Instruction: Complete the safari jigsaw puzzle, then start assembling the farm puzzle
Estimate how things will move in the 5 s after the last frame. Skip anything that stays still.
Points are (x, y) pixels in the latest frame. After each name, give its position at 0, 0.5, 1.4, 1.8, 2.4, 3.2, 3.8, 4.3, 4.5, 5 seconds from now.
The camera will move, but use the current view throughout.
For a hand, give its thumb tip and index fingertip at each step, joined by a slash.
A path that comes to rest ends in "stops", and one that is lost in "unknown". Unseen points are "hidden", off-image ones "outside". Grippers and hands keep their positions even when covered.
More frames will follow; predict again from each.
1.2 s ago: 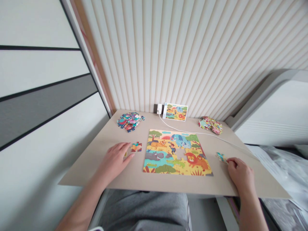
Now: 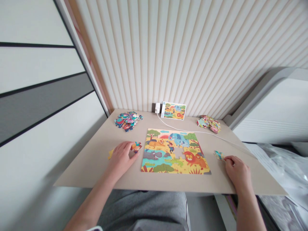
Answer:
yellow puzzle piece: (112, 153) (112, 153) (115, 153) (117, 153) (138, 154) (161, 148) (176, 160) (178, 152) (179, 150) (179, 150)
left hand: (136, 152)/(136, 145) (136, 152)/(138, 143) (131, 150)/(134, 142) (117, 158)/(115, 146) (135, 162)/(137, 148) (163, 162)/(168, 156) (168, 170)/(170, 155) stops
right hand: (229, 161)/(225, 160) (228, 161)/(225, 160) (228, 161)/(224, 160) (228, 161)/(225, 160) (228, 161)/(224, 160) (228, 161)/(224, 160) (189, 170)/(182, 166) (182, 164)/(176, 161) (182, 158)/(176, 156) (181, 157)/(177, 156)

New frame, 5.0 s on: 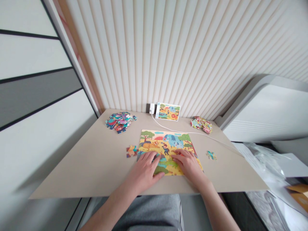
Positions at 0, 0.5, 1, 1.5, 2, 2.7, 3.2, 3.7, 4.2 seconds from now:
orange and purple puzzle piece: (132, 151) (132, 151) (132, 151) (132, 151) (132, 151) (124, 151) (125, 150) (126, 147) (123, 140)
teal and green puzzle piece: (211, 155) (211, 155) (211, 155) (212, 155) (203, 152) (129, 150) (128, 149) (128, 145) (125, 138)
left hand: (163, 173)/(164, 158) (163, 172)/(166, 159) (163, 173)/(167, 163) (161, 172)/(166, 163) (130, 157)/(132, 146) (123, 153)/(125, 146) (129, 159)/(133, 159) (128, 158)/(132, 152) (130, 154)/(130, 143)
right hand: (176, 159)/(171, 158) (178, 161)/(174, 160) (180, 167)/(174, 163) (210, 158)/(213, 153) (204, 154)/(209, 147) (143, 159)/(140, 153) (191, 155)/(190, 151) stops

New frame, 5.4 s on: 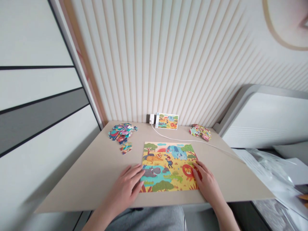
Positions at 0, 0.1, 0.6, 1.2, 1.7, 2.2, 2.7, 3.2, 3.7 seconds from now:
safari jigsaw puzzle: (171, 165) (172, 167) (187, 171) (197, 170) (195, 169) (171, 163) stops
left hand: (142, 182)/(147, 171) (142, 183)/(148, 173) (159, 187)/(165, 177) (188, 183)/(188, 165) (175, 172)/(176, 157) (151, 165)/(155, 152) (141, 178)/(146, 163) (141, 177)/(145, 163) (141, 184)/(145, 164)
right hand: (195, 170)/(193, 164) (197, 172)/(195, 165) (213, 177)/(209, 168) (196, 172)/(195, 160) (209, 167)/(213, 160) (184, 162)/(190, 155) (200, 172)/(200, 163) (200, 173)/(200, 164) (203, 185)/(203, 168)

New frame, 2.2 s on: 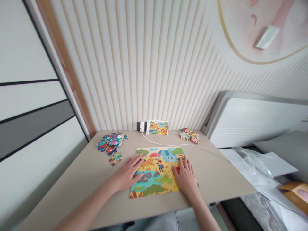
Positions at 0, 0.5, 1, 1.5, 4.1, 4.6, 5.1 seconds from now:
safari jigsaw puzzle: (161, 169) (162, 168) (162, 167) (162, 168) (168, 163) stops
left hand: (142, 173)/(146, 160) (131, 189)/(136, 172) (131, 188)/(135, 172) (131, 196)/(135, 174) (148, 183)/(154, 164) (174, 147)/(176, 140) (183, 143)/(180, 133)
right hand: (175, 167)/(181, 159) (190, 175)/(190, 166) (190, 175)/(190, 167) (193, 187)/(192, 170) (185, 135)/(190, 135) (184, 134)/(187, 133) (184, 138)/(185, 133)

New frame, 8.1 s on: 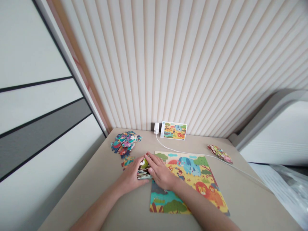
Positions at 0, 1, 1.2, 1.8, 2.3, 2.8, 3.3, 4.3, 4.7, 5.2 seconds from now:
safari jigsaw puzzle: (185, 178) (185, 178) (185, 178) (185, 178) (185, 178) (185, 178) (185, 178) (185, 178) (185, 181) (195, 175)
large bunch of red-green puzzle pieces: (145, 168) (149, 170) (147, 170) (146, 169) (146, 170) (146, 168) (142, 168) (143, 171) (142, 174) (142, 174)
small bunch of pink-yellow puzzle pieces: (219, 153) (219, 153) (219, 153) (217, 151) (212, 151) (210, 142) (148, 149) (148, 157) stops
white charging cable: (203, 155) (203, 155) (203, 155) (203, 155) (203, 155) (203, 155) (203, 155) (207, 155) (210, 151) (217, 154)
left hand: (146, 178)/(145, 158) (148, 176)/(152, 162) (148, 175)/(151, 164) (147, 174)/(150, 163) (148, 174)/(150, 163) (147, 173)/(148, 159) (144, 174)/(144, 157) (148, 176)/(155, 163) (165, 216)/(175, 193) (183, 203)/(189, 186)
right hand: (150, 171)/(146, 156) (162, 176)/(157, 167) (177, 161)/(173, 156) (214, 150)/(214, 143) (209, 151)/(212, 152) (202, 141)/(205, 138) (148, 153)/(148, 143) (207, 155)/(204, 154) (210, 151)/(209, 152) (216, 153)/(214, 154)

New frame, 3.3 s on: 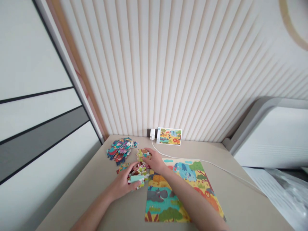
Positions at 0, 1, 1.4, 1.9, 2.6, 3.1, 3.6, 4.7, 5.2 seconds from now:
safari jigsaw puzzle: (180, 187) (180, 187) (182, 187) (192, 181) (207, 167) (211, 160) (213, 159) (211, 155) (212, 155)
large bunch of red-green puzzle pieces: (138, 175) (138, 177) (137, 181) stops
small bunch of pink-yellow puzzle pieces: (144, 155) (144, 164) stops
white charging cable: (201, 160) (202, 159) (204, 155) (210, 157) (220, 173) (213, 164) stops
left hand: (139, 181)/(140, 164) (143, 182)/(150, 169) (161, 225)/(170, 199) (178, 210)/(185, 192) (200, 188)/(201, 176) (206, 178)/(206, 167) (207, 187)/(204, 177) (214, 188)/(208, 173) (210, 187)/(208, 174)
right hand: (144, 159)/(144, 149) (202, 160)/(199, 159) (205, 156)/(204, 157) (210, 157)/(208, 158) (221, 175)/(216, 174) (224, 174)/(222, 167) (222, 174)/(222, 165) (223, 166)/(221, 160) (224, 173)/(220, 171)

